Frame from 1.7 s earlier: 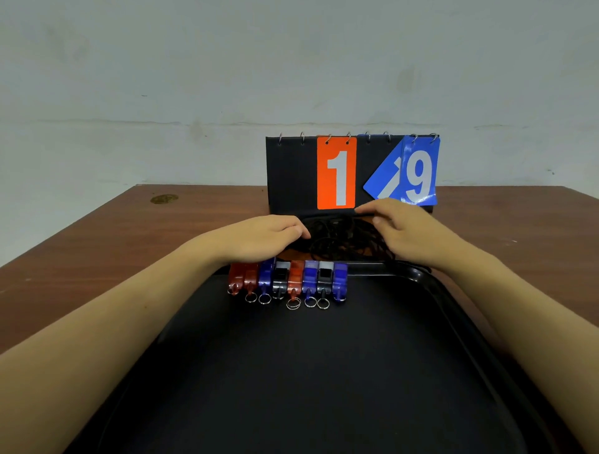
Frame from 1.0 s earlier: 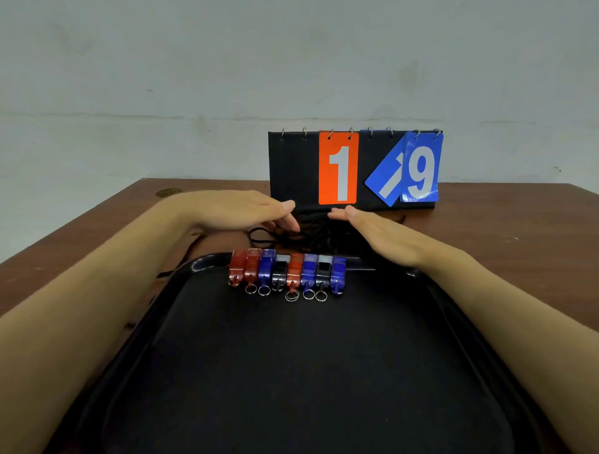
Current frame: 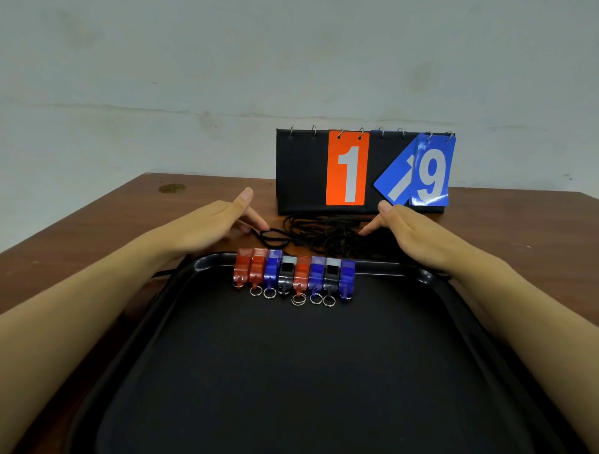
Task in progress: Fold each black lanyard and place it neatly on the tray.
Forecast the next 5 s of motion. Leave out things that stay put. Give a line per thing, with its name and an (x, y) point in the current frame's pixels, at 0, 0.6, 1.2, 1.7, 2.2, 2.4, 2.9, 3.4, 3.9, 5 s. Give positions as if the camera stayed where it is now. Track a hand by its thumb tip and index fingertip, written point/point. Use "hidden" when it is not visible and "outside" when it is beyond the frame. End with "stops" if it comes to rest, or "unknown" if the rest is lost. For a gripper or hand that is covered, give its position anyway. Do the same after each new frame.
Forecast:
black whistle: hidden hidden (397, 217) (397, 201) (397, 189) (400, 176) (362, 235) (377, 260) (365, 272) (360, 279)
black lanyard: (168, 272) (168, 272) (168, 272) (168, 272) (168, 272) (168, 272) (168, 272) (168, 272) (168, 272) (219, 224)
left hand: (250, 187)/(270, 229) (242, 187)/(255, 226) (240, 190)/(241, 234) (227, 211)/(219, 219) (235, 223)/(226, 240) (236, 218)/(233, 235) (221, 209)/(210, 232) (223, 211)/(210, 243) (225, 216)/(224, 245) (245, 197)/(261, 204)
right hand: (380, 202)/(358, 232) (383, 240)/(370, 225) (386, 221)/(392, 214) (394, 210)/(389, 194) (400, 199)/(396, 187) (399, 186)/(401, 169) (362, 231)/(356, 215) (373, 249)/(370, 246) (362, 259)/(359, 253) (357, 265)/(351, 257)

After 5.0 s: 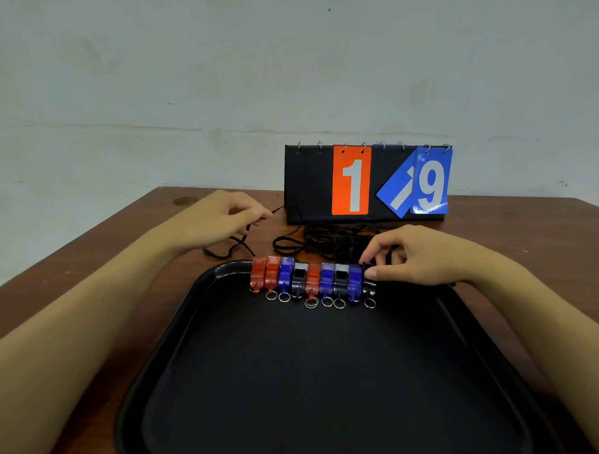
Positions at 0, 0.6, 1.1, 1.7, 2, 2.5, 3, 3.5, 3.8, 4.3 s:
black lanyard: (245, 234) (288, 238) (293, 237) (307, 235) (310, 249) (309, 223) (281, 210) (286, 199) (288, 196) (311, 195)
left hand: (260, 209)/(275, 215) (288, 214)/(295, 259) (280, 203)/(291, 257) (284, 174)/(320, 227) (309, 201)/(331, 236) (297, 220)/(296, 225) (247, 168)/(258, 185) (263, 138)/(316, 187) (262, 140)/(316, 192) (268, 191)/(272, 198)
right hand: (365, 270)/(360, 263) (364, 272)/(360, 262) (365, 274)/(359, 261) (352, 230)/(341, 208) (344, 232)/(341, 226) (347, 226)/(347, 231) (359, 233)/(355, 232) (343, 231)/(337, 242) (345, 225)/(343, 241) (367, 198)/(360, 204)

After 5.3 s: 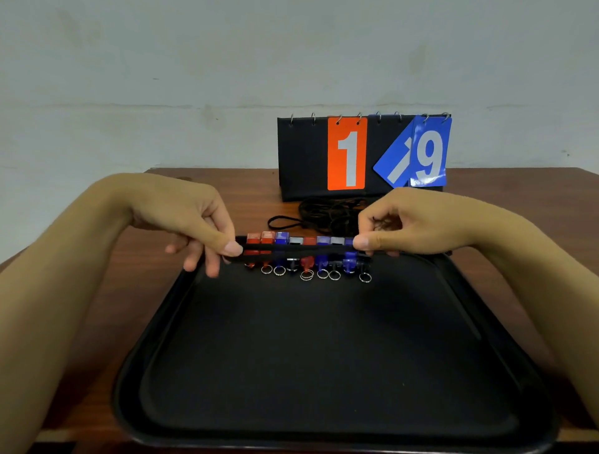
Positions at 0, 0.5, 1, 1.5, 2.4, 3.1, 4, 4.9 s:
black lanyard: (298, 250) (299, 268) (304, 276) (307, 279) stops
black lanyard: hidden hidden hidden hidden (371, 217) (328, 204) (308, 175) (320, 205)
left hand: (238, 250)/(225, 260) (238, 270)/(225, 275) (244, 272)/(235, 274) (252, 266)/(233, 270) (275, 195)/(257, 224) (313, 211)/(332, 186) (264, 171)/(277, 150) (302, 182)/(313, 186)
right hand: (351, 239)/(370, 251) (359, 270)/(359, 269) (362, 277)/(359, 268) (354, 238)/(364, 255) (396, 221)/(386, 220) (347, 199)/(335, 202) (375, 196)/(374, 202) (333, 197)/(341, 192)

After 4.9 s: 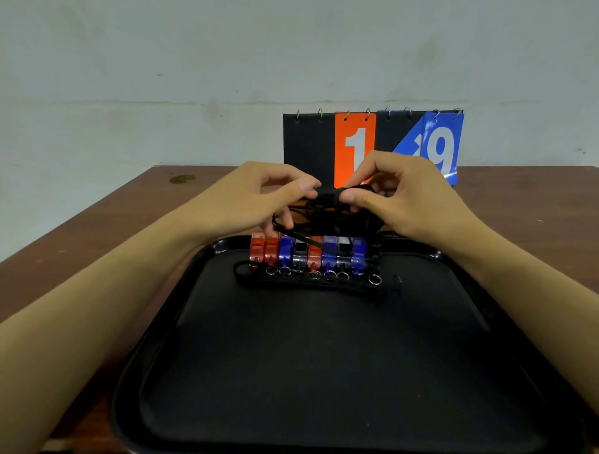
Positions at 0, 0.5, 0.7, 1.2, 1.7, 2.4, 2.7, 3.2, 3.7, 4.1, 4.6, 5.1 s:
black lanyard: (328, 204) (325, 208) (324, 195) (316, 180) (316, 186) (319, 199) (328, 196) (331, 191) (327, 184) (331, 187) (312, 170) (298, 154)
left hand: (309, 179)/(321, 184) (315, 199)/(318, 204) (308, 183)/(313, 192) (274, 151)/(284, 148) (303, 177)/(301, 172) (313, 200)/(313, 191) (314, 207)/(324, 175) (327, 198)/(319, 213) (345, 210)/(325, 194) (323, 195)/(325, 209) (293, 175)/(292, 184) (259, 155)/(262, 159)
right hand: (342, 195)/(350, 190) (337, 200)/(333, 191) (347, 185)/(342, 181) (373, 183)/(367, 180) (343, 189)/(327, 165) (325, 205)/(325, 183) (343, 190)/(333, 165) (343, 186)/(330, 166) (337, 178)/(342, 179) (336, 178)/(349, 182) (348, 166)/(355, 171) (366, 151)/(371, 161)

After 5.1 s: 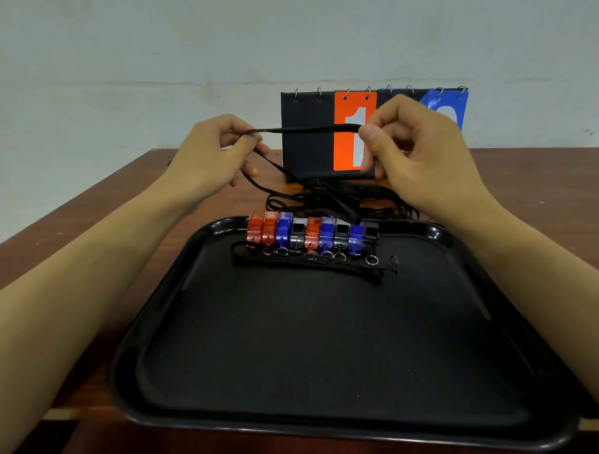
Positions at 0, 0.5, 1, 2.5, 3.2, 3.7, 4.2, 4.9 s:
black lanyard: (295, 133) (281, 132) (272, 134) (297, 110) (280, 98) (283, 101) (280, 113) (284, 111)
left hand: (255, 134)/(259, 139) (224, 135)/(229, 136) (215, 65)/(245, 111) (236, 98)/(250, 131) (222, 59)/(266, 105) (221, 54)/(256, 110) (214, 54)/(272, 101) (226, 71)/(255, 99)
right hand: (364, 127)/(369, 138) (384, 125)/(379, 134) (347, 160)/(346, 173) (390, 114)/(384, 127) (338, 149)/(338, 163) (368, 132)/(370, 152) (353, 147)/(351, 160) (359, 136)/(357, 144)

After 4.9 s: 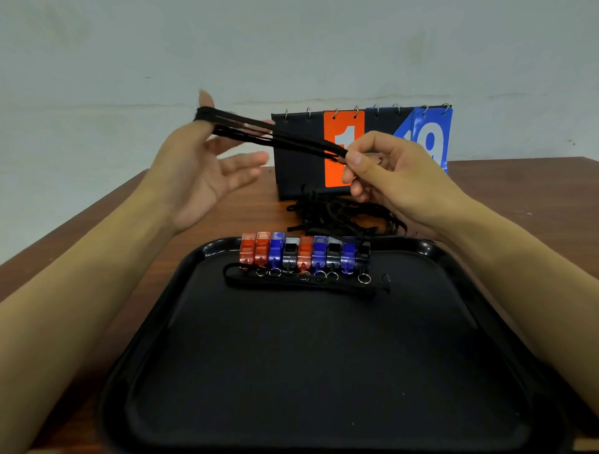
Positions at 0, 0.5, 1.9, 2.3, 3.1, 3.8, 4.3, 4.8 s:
black lanyard: (273, 136) (299, 183) (296, 290) stops
black lanyard: hidden hidden hidden (335, 211) (323, 201) (314, 187) (303, 185) (286, 187)
left hand: (216, 100)/(245, 125) (248, 179)/(240, 187) (239, 281)/(209, 290) (263, 204)/(228, 237) (301, 213)/(314, 189) (290, 183)/(295, 190) (250, 122)/(264, 150) (213, 113)/(262, 144)
right hand: (347, 157)/(345, 165) (365, 177)/(366, 186) (354, 278)/(364, 275) (377, 212)/(377, 215) (341, 197)/(344, 208) (348, 176)/(335, 183) (378, 155)/(368, 115) (378, 177)/(369, 126)

